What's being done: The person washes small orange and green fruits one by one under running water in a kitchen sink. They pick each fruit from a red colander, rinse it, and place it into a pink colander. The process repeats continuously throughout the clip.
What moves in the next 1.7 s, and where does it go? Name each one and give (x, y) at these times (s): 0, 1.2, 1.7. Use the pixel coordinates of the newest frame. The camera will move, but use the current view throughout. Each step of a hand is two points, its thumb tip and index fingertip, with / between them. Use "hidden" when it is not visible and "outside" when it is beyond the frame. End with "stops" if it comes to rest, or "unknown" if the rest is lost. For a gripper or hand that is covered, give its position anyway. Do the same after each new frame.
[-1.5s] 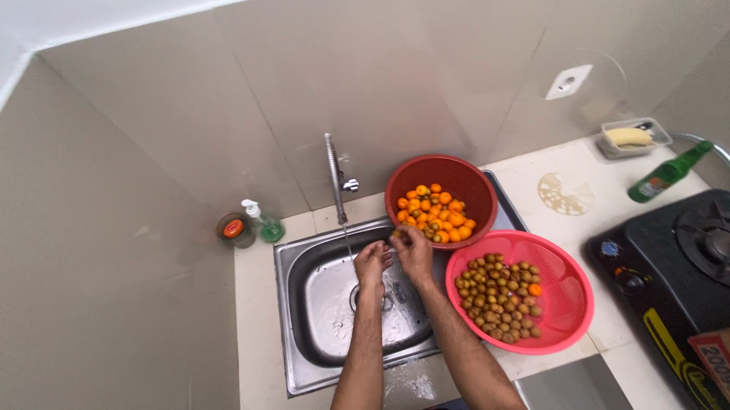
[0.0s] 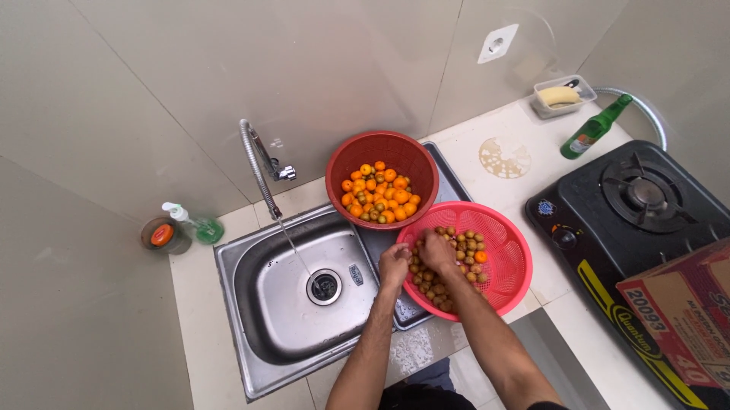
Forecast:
left hand: (406, 251)/(409, 244) (317, 245)/(312, 237) (309, 246)/(308, 239)
right hand: (418, 243)/(421, 239) (319, 242)/(313, 239) (314, 250)/(307, 240)

